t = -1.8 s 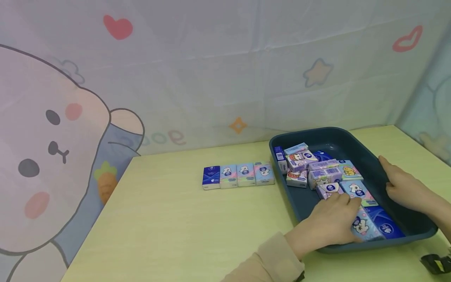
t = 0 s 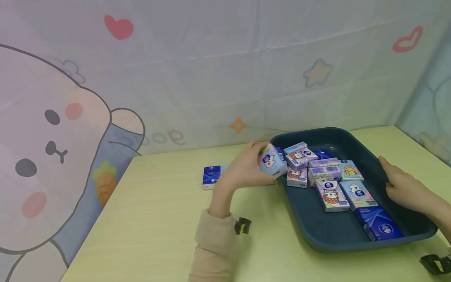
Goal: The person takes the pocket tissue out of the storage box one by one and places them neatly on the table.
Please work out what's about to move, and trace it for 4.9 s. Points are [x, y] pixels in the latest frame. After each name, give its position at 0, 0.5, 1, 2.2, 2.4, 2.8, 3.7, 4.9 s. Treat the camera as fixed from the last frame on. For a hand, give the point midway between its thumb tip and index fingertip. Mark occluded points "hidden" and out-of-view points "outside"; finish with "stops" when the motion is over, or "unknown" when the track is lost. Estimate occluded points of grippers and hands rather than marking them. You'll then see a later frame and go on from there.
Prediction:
light blue cartoon tissue pack: [272, 162] [265, 178] [269, 189] [271, 196] stops
left hand: [267, 160] [261, 175] [264, 184] [265, 188] [264, 188] [265, 187] [273, 160] [279, 159]

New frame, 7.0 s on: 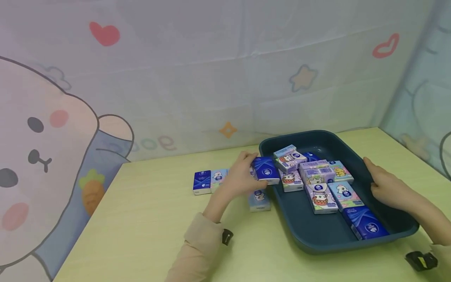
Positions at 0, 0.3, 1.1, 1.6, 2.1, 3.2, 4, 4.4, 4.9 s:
dark blue tissue pack: [266, 170] [250, 178] [238, 194] [239, 197] stops
left hand: [259, 165] [246, 174] [233, 191] [235, 193] [234, 194] [240, 192] [295, 187] [310, 192] [313, 194]

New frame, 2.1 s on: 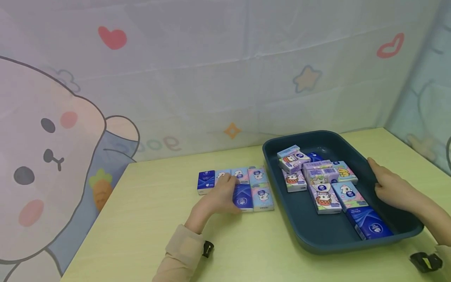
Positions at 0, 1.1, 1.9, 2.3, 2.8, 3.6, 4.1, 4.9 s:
purple cartoon tissue pack: [325, 198] [325, 198] [325, 198] [325, 198] [327, 200] [327, 204] [321, 191] [277, 186]
left hand: [238, 194] [244, 191] [298, 187] [314, 192] [317, 195] [319, 198] [311, 188] [271, 184]

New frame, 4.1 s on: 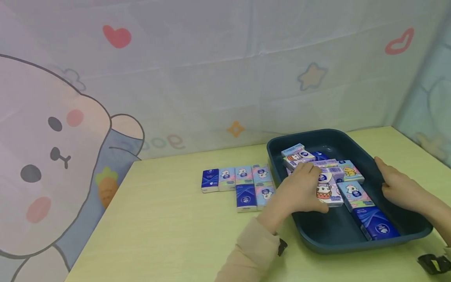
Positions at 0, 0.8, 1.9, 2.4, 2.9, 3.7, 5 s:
purple cartoon tissue pack: [326, 190] [281, 185] [226, 194] [227, 196] stops
left hand: [316, 187] [275, 182] [226, 192] [224, 193] [225, 194] [224, 194] [276, 183]

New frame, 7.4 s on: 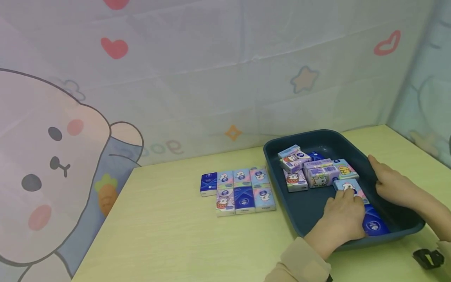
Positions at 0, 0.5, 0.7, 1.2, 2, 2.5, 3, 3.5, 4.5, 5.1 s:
dark blue tissue pack: [372, 221] [370, 221] [369, 220] [360, 219] [337, 206] [318, 198] [278, 196] [239, 190] [204, 199] [206, 202]
left hand: [355, 216] [352, 213] [352, 213] [348, 211] [325, 202] [308, 194] [273, 192] [238, 187] [202, 194] [206, 197]

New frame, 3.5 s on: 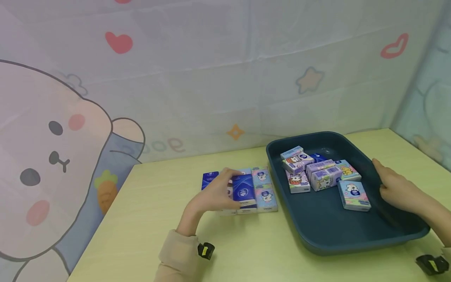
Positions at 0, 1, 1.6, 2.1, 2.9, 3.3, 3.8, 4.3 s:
dark blue tissue pack: [242, 190] [206, 199] [208, 201] stops
left hand: [240, 187] [203, 193] [207, 196] [208, 197] [212, 192] [221, 184] [254, 176] [303, 181]

